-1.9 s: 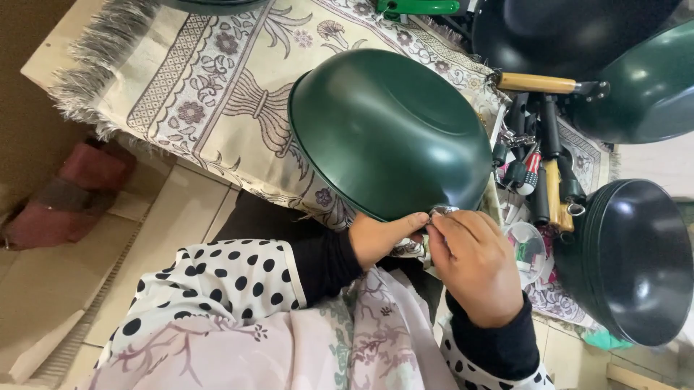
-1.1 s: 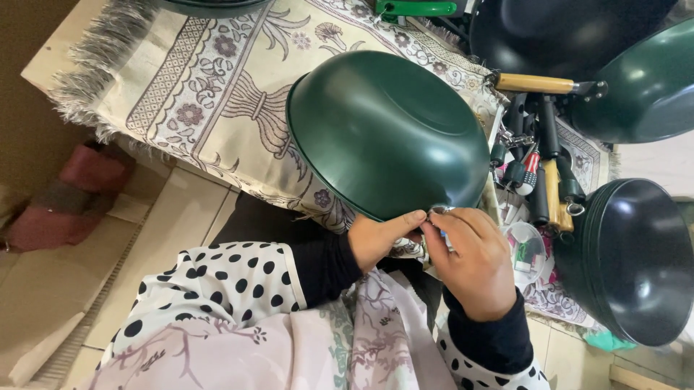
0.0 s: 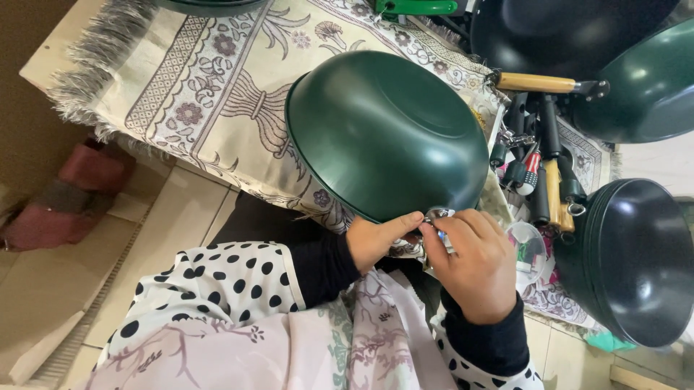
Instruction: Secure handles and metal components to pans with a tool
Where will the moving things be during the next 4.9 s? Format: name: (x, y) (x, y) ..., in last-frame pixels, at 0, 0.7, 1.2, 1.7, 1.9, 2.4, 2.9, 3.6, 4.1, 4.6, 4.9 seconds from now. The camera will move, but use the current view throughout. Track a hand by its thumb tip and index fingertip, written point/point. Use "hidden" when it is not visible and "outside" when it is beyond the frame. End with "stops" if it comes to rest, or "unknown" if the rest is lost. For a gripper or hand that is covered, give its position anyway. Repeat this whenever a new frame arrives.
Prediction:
green wok with metal handle bracket: (387, 134) (386, 134) (383, 135) (392, 136) (397, 140) (398, 138) (405, 138) stops
left hand: (420, 214)/(423, 214) (417, 213)/(414, 209) (422, 203)/(413, 193) (408, 206)/(405, 175) (417, 207)/(400, 170) (393, 202)/(406, 208) (424, 220)/(429, 215) (428, 217)/(421, 215) (421, 226)/(407, 218) stops
right hand: (426, 221)/(436, 227) (425, 222)/(433, 223) (424, 223)/(429, 220) (439, 231)/(442, 226) (441, 226)/(445, 217) (436, 221)/(453, 211) (443, 223)/(458, 207) (469, 235)/(462, 224) (434, 217)/(430, 219) (437, 218)/(425, 228) (430, 219)/(426, 218)

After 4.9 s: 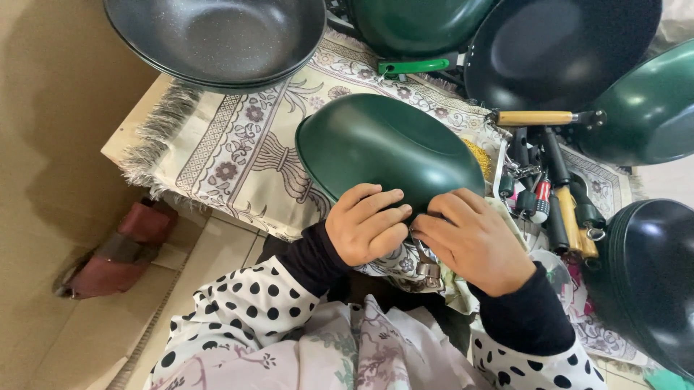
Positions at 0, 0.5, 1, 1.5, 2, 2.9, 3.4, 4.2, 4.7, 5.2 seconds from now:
green wok with metal handle bracket: (390, 156) (410, 158) (430, 160) (441, 165) (445, 169) (435, 162) (438, 162) (432, 157) (411, 157) (404, 159)
left hand: (408, 231)/(401, 228) (411, 229)/(409, 230) (428, 232)/(418, 229) (431, 208)/(437, 215) (442, 236)/(450, 230) (424, 222)/(444, 231) (438, 231)/(445, 232) (430, 226)/(420, 227) (424, 221)/(414, 223) (420, 222)/(410, 225)
right hand: (420, 227)/(418, 227) (433, 227)/(424, 232) (431, 229)/(438, 230) (433, 257)/(457, 232) (454, 237)/(459, 230) (533, 276)/(532, 282) (526, 278)/(520, 279) (455, 263)/(461, 256) (409, 226)/(415, 221) (407, 231)/(413, 216)

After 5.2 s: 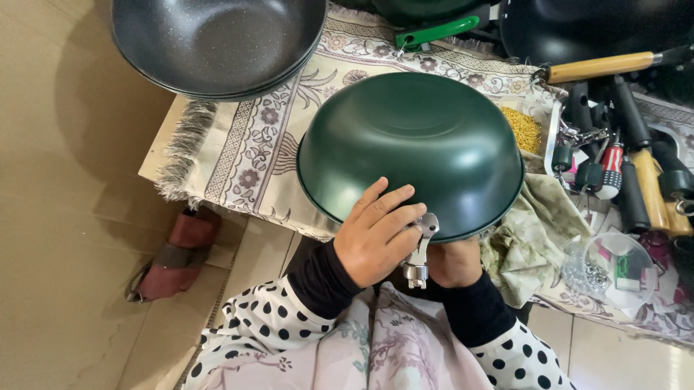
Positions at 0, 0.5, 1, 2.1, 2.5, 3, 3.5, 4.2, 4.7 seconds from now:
green wok with metal handle bracket: (410, 155) (411, 155) (407, 157) (460, 177) (462, 180) (484, 176) (478, 169) (434, 151) (385, 151)
left hand: (425, 230)/(416, 231) (428, 229)/(417, 232) (428, 231)/(418, 233) (444, 246)/(438, 240) (438, 235)/(438, 235) (449, 233)/(448, 235) (442, 246)/(437, 231) (451, 203)/(440, 205) (408, 205)/(405, 193)
right hand: (425, 229)/(429, 213) (432, 234)/(435, 208) (440, 231)/(438, 196) (481, 258)/(473, 200) (517, 282)/(459, 223) (493, 279)/(464, 263) (616, 248)/(614, 244) (600, 246)/(607, 249) (486, 211)/(476, 211)

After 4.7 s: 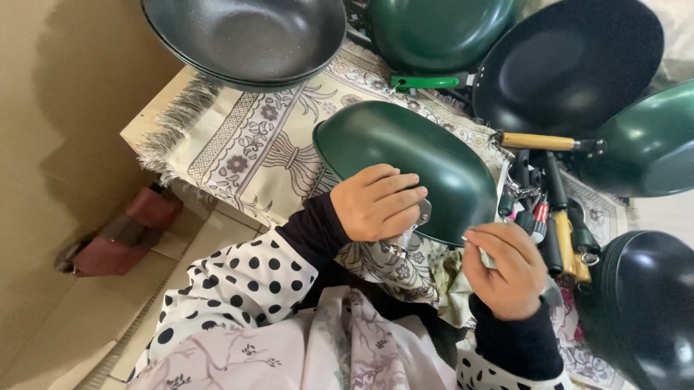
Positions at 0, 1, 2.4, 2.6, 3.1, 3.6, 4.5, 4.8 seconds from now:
green wok with metal handle bracket: (407, 168) (391, 163) (398, 165) (396, 165) (394, 168) (389, 173) (395, 173) (396, 172)
left hand: (420, 215)/(415, 207) (421, 216)/(417, 206) (423, 219)/(418, 213) (421, 218)/(424, 212) (401, 213)/(419, 207) (388, 231)/(402, 217) stops
right hand: (471, 236)/(464, 235) (428, 215)/(428, 218) (427, 220)/(431, 219) (428, 221)/(425, 225) (412, 226)/(415, 223) (399, 233)/(404, 230) (409, 236)/(402, 233) (402, 236)/(404, 233)

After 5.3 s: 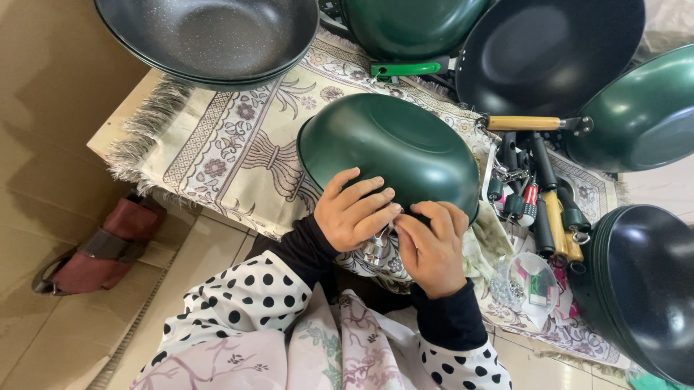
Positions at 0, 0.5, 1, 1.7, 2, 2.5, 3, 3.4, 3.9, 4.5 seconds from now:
green wok with metal handle bracket: (389, 157) (390, 158) (392, 158) (396, 158) (398, 158) stops
left hand: (389, 221)/(399, 208) (388, 224)/(402, 209) (393, 227)/(404, 211) (393, 224)/(410, 208) (400, 219)/(412, 206) (402, 222)/(412, 208) (398, 224)/(411, 208) (398, 227)/(417, 209) stops
right hand: (398, 223)/(397, 220) (398, 224)/(396, 221) (406, 224)/(402, 222) (403, 224)/(403, 217) (402, 226)/(402, 221) (405, 224)/(413, 222) (408, 222)/(413, 222) (399, 236)/(398, 226) stops

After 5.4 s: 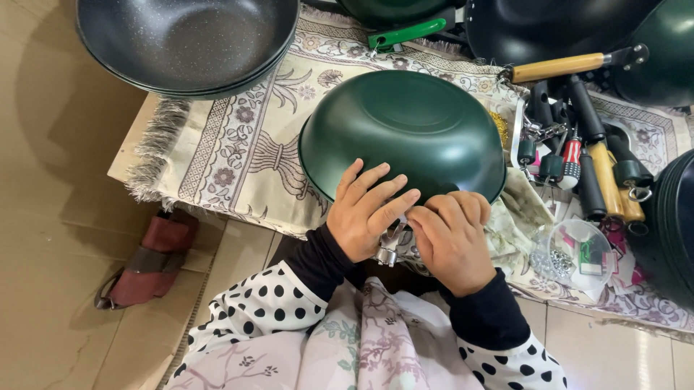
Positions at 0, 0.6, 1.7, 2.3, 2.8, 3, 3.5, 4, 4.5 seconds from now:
green wok with metal handle bracket: (401, 144) (405, 143) (407, 112) (391, 149) (383, 157) (382, 155) (386, 149) (374, 146) (369, 165)
red and white screwdriver: (570, 161) (570, 161) (570, 161) (570, 161) (570, 161) (570, 161) (563, 144) (599, 162) (580, 170)
left hand: (395, 204)/(420, 192) (375, 202)/(390, 182) (284, 163)/(263, 142) (299, 148)/(292, 158) (305, 153)/(302, 149) (296, 165)/(291, 146) (356, 215)/(354, 183) (363, 216)/(369, 196) (341, 206)/(348, 183)
right hand: (413, 217)/(410, 209) (482, 201)/(498, 180) (484, 166)/(505, 144) (498, 186)/(508, 166) (475, 194)/(483, 179) (548, 176)/(556, 162) (552, 171)/(548, 157) (615, 190)/(625, 167) (556, 197)/(588, 146)

